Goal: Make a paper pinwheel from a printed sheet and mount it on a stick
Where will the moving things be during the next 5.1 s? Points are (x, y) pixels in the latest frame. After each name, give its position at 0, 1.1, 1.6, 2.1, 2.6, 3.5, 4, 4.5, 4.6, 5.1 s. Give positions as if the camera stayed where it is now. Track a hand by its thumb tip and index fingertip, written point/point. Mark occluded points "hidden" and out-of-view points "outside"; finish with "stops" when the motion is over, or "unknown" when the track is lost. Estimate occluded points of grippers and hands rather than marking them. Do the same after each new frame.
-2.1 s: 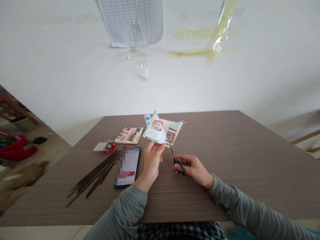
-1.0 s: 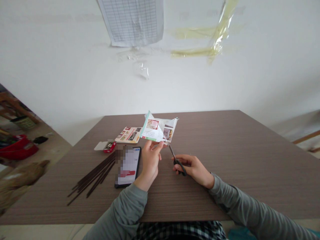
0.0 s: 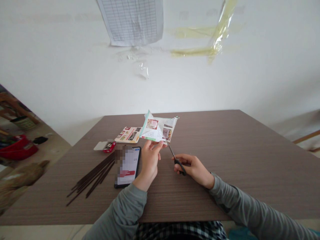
printed paper square: (159, 130) (161, 131) (161, 131) (161, 133) (162, 133) (161, 135) stops

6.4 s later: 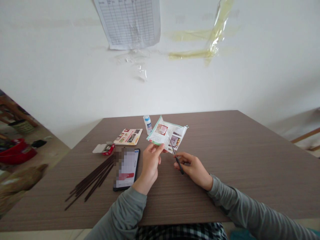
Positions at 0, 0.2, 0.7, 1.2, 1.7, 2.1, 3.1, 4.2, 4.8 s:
printed paper square: (167, 135) (168, 135) (166, 136) (165, 138) (163, 144) (168, 150) (170, 151) stops
black-handled scissors: (177, 158) (177, 159) (176, 157) (176, 157) (178, 159) (187, 153) (180, 153) (173, 150) (169, 150)
left hand: (167, 144)/(163, 145) (168, 144)/(162, 146) (167, 143)/(161, 147) (167, 143)/(161, 145) (163, 145)/(159, 144) (161, 153)/(157, 142) (164, 158)/(166, 152) (171, 161)/(174, 156) (166, 159)/(169, 161)
right hand: (169, 164)/(171, 160) (170, 164)/(171, 160) (169, 164)/(172, 161) (169, 164)/(173, 161) (173, 166)/(174, 163) (181, 153)/(183, 149) (185, 155)/(181, 156) (184, 152)/(177, 153) (176, 154)/(172, 156)

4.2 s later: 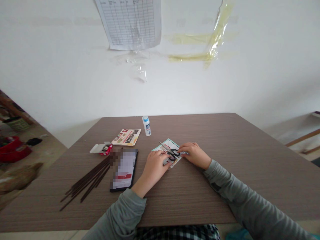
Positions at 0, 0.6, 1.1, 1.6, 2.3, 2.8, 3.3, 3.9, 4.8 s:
printed paper square: (169, 152) (169, 152) (169, 152) (169, 152) (169, 152) (169, 152) (169, 152) (174, 161) (174, 161)
black-handled scissors: (171, 153) (168, 153) (155, 149) (143, 141) stops
white and blue glue bottle: (146, 126) (146, 126) (146, 126) (146, 126) (146, 126) (148, 127) (159, 136) (170, 141) (170, 142)
clear plastic cap: (146, 119) (146, 119) (146, 119) (146, 119) (146, 119) (147, 120) (158, 128) (170, 133) (167, 132)
left hand: (169, 163)/(172, 158) (164, 161)/(167, 163) (150, 154)/(153, 157) (136, 144)/(137, 147) (140, 141)/(139, 139) (148, 124)/(151, 118) (158, 132)/(163, 127) (169, 137)/(175, 133) (171, 135)/(169, 132)
right hand: (182, 155)/(176, 155) (174, 156)/(170, 158) (176, 159)/(171, 151) (176, 158)/(171, 153) (176, 159)/(172, 157) (175, 159)/(172, 159) (177, 149)/(173, 146) (168, 147)/(167, 140) (166, 146)/(167, 140)

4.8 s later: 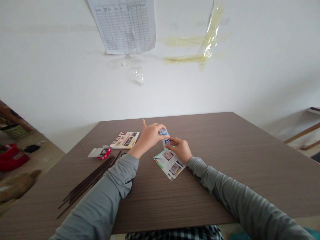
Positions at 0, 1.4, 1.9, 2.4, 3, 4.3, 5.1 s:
white and blue glue bottle: (166, 142) (167, 141) (166, 141) (167, 142) (178, 139) (182, 138) (181, 138)
clear plastic cap: (163, 133) hidden (147, 143) stops
right hand: (163, 146)/(164, 140) (163, 148)/(165, 142) (163, 148)/(165, 142) (163, 148)/(165, 142) (174, 143)/(177, 138) (182, 141)/(176, 134) (179, 134)/(178, 143)

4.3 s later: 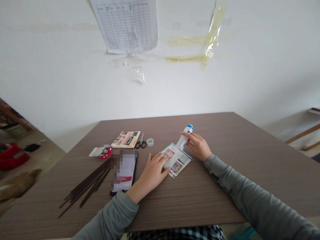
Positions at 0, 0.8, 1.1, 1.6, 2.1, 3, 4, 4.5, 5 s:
white and blue glue bottle: (185, 137) (184, 138) (184, 139) (178, 144) (175, 147) (176, 147) (179, 144) (187, 141) (186, 135)
left hand: (167, 168)/(171, 160) (166, 168)/(170, 160) (169, 171)/(171, 159) (174, 173)/(171, 154) stops
right hand: (185, 141)/(178, 134) (182, 134)/(180, 143) (174, 140)/(179, 142) (171, 151)/(175, 148) (170, 155)/(172, 150) (170, 155)/(172, 150) (172, 152)/(175, 146) (184, 142)/(180, 135) (186, 138)/(182, 130)

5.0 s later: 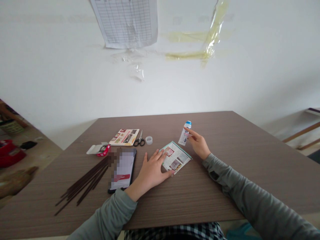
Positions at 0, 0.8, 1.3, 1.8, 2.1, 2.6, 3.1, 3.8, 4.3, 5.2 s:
printed paper square: (174, 157) (173, 157) (167, 158) (165, 158) (165, 158) (165, 158) (167, 155) (167, 156) stops
white and blue glue bottle: (185, 133) (184, 136) (168, 131) (154, 129) stops
left hand: (172, 172)/(169, 153) (172, 172)/(169, 155) (164, 171)/(163, 155) (160, 171)/(161, 154) (161, 171)/(162, 154) (165, 167)/(164, 155) (161, 163)/(164, 155) (160, 164)/(164, 155) (162, 166)/(164, 160) (162, 166)/(165, 160)
right hand: (185, 136)/(181, 128) (181, 140)/(186, 133) (166, 136)/(167, 131) (153, 134)/(152, 127) (160, 136)/(157, 126) (173, 159)/(170, 157) (170, 168)/(169, 162) (176, 162)/(169, 162) (172, 157)/(171, 157) (173, 156)/(172, 154)

